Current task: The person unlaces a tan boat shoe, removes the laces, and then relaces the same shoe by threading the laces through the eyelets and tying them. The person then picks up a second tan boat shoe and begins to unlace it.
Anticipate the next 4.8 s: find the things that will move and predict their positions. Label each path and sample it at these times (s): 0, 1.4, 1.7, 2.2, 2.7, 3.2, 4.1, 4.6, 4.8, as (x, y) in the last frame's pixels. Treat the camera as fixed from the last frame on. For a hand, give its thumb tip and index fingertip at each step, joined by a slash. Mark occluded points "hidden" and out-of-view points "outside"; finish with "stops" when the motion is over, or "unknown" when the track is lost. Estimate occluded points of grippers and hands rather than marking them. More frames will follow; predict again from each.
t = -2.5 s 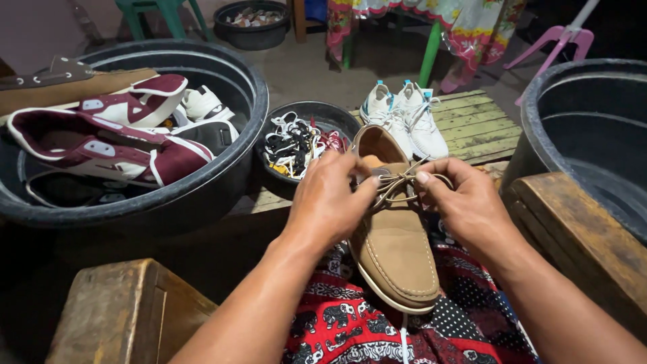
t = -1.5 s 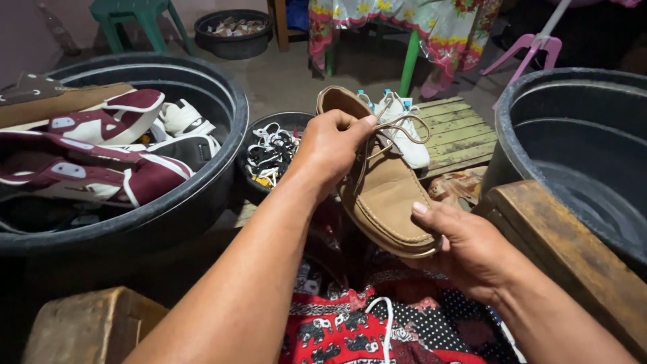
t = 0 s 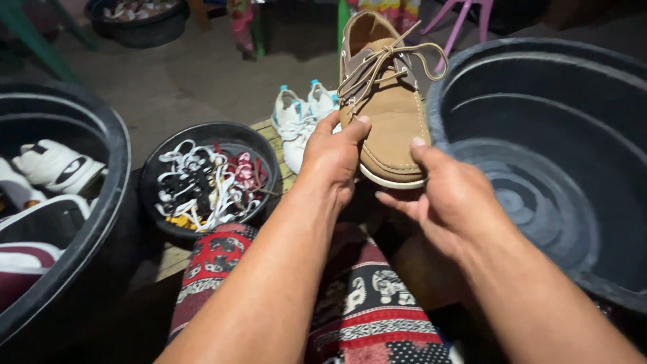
tan boat shoe: (384, 106) (508, 176) (493, 192) (510, 193) (507, 200) (507, 200) hidden hidden hidden
left hand: (366, 118)/(354, 108) (472, 144)/(481, 155) (459, 150)/(472, 160) (460, 147)/(481, 160) (428, 132)/(468, 122) (312, 139)/(362, 118) outside outside outside
right hand: (419, 143)/(398, 145) (524, 195)/(513, 201) (506, 211)/(499, 219) (537, 177)/(515, 186) outside/(565, 147) (542, 140)/(454, 137) (138, 108)/(83, 145) outside outside

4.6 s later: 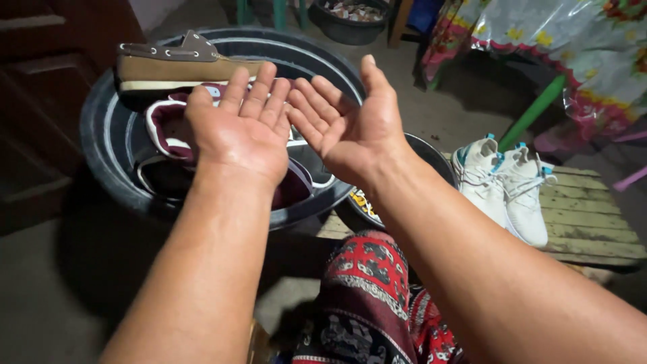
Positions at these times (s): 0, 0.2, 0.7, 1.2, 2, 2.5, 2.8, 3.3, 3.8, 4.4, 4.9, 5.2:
tan boat shoe: (187, 65) (187, 65) (187, 65) (187, 65) (225, 77) (224, 79) (225, 76) (229, 73) (227, 71) (242, 73) (283, 71) (343, 95)
left hand: (199, 90)/(248, 69) (194, 89)/(239, 68) (189, 89)/(229, 74) (123, 67)/(155, 77) (153, 75)/(165, 105) (163, 71)/(173, 99) (152, 60)/(169, 87) (163, 42)/(166, 80) (170, 60)/(161, 81) (159, 66)/(179, 75) (158, 22)/(189, 32) (234, 49)/(259, 55)
right hand: (368, 58)/(312, 78) (355, 49)/(302, 72) (363, 51)/(314, 77) (290, 31)/(257, 57) (261, 39)/(236, 70) (261, 48)/(242, 80) (263, 52)/(252, 80) (259, 53)/(258, 88) (265, 43)/(245, 74) (292, 58)/(281, 75) (351, 80)/(334, 88) (423, 112)/(397, 118)

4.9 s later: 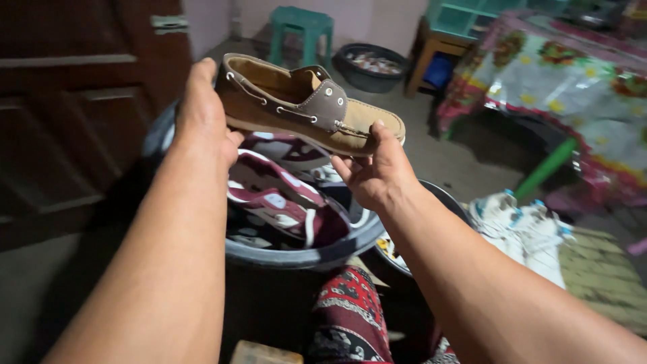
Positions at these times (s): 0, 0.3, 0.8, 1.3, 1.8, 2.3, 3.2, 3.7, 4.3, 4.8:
tan boat shoe: (308, 107) (372, 139) (494, 249) (495, 327) (468, 329) stops
tan shoelace: hidden hidden hidden hidden hidden hidden hidden (428, 246) (440, 224) (470, 220)
left hand: (207, 60)/(231, 69) (275, 90)/(294, 95) (415, 192)/(428, 203) (430, 292)/(431, 301) (411, 284)/(408, 293) (434, 224)/(428, 215) (427, 206)/(431, 215) (421, 217)/(428, 225) (432, 213)/(441, 222) (477, 206)/(482, 207)
right hand: (377, 123)/(359, 129) (445, 158)/(419, 161) (574, 279)/(546, 274) (574, 359)/(563, 351) outside (617, 300)/(594, 292) (464, 239)/(457, 239) (437, 239)/(434, 243) (457, 221)/(447, 223) (513, 251)/(498, 249)

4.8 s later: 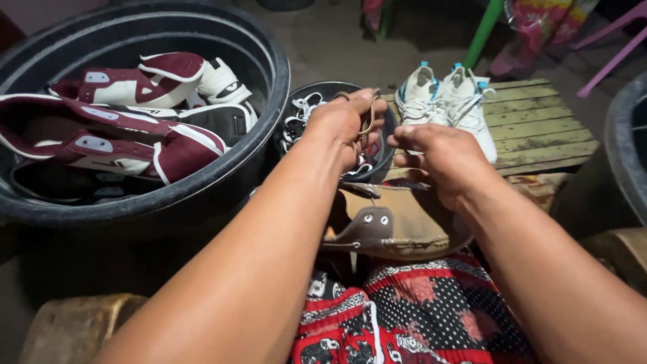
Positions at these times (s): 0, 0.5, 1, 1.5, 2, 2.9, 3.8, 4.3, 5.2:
tan boat shoe: (382, 220) (382, 220) (382, 220) (382, 220) (382, 220) (364, 227) (367, 238) (366, 235) (365, 242)
tan shoelace: (368, 113) (443, 156) (478, 235) (450, 273) (473, 320) (481, 345) (421, 206) stops
left hand: (369, 95)/(378, 94) (435, 161)/(440, 166) (490, 195)/(469, 191) (411, 165)/(416, 182) (425, 194)/(431, 192) (352, 199)/(324, 199) (368, 233)/(368, 222) (363, 205)/(364, 220) (373, 242)/(375, 231)
right hand: (407, 129)/(395, 134) (468, 123)/(447, 135) (493, 208)/(475, 207) outside (443, 220)/(423, 220) (409, 210)/(406, 207) (405, 250)/(413, 254) (388, 249)/(398, 254) (378, 250)/(386, 261)

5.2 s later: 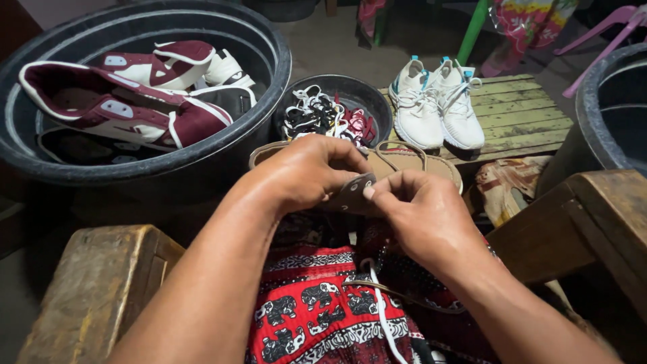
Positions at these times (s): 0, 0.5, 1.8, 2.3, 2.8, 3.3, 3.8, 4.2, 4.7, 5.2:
tan boat shoe: (359, 184) (357, 187) (359, 187) (362, 187) (366, 208) (362, 213) stops
tan shoelace: (404, 148) (385, 202) (439, 211) (458, 272) (373, 252) (383, 247) (437, 180) (436, 181) (391, 169) (410, 171)
left hand: (366, 183)/(368, 178) (337, 131)/(333, 134) (359, 135)/(357, 150) (343, 122)/(342, 138) (340, 104)/(346, 121) (317, 98)/(308, 92) (392, 180)/(382, 171) (410, 151)/(398, 141) (409, 139)/(388, 146) (408, 158)/(399, 160)
right hand: (371, 191)/(378, 203) (379, 150)/(370, 159) (345, 95)/(339, 106) (375, 144)/(376, 148) (391, 169)/(390, 176) (378, 191)/(383, 204) (460, 105)/(448, 116) (430, 123)/(426, 132) (414, 137)/(410, 126) (430, 120)/(406, 136)

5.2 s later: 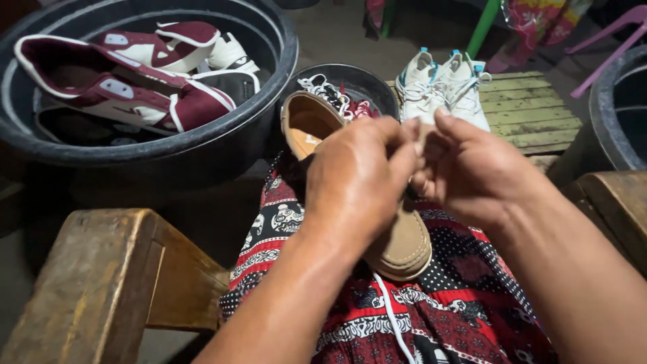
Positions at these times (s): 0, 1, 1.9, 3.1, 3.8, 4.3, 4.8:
tan boat shoe: (389, 222) (361, 192) (368, 194) (357, 190) (368, 215) stops
tan shoelace: (417, 162) (362, 212) (363, 218) (362, 223) (366, 243) (364, 237) (359, 241)
left hand: (417, 148)/(406, 150) (340, 164)/(335, 160) (359, 166)/(351, 148) (299, 121)/(260, 109) (344, 135)/(322, 150) (352, 114)/(339, 114) (367, 82)/(368, 107)
right hand: (440, 110)/(414, 125) (389, 151)/(384, 155) (388, 151)/(387, 154) (362, 134)/(355, 119) (389, 140)/(384, 163) (370, 116)/(367, 123) (363, 121)/(357, 120)

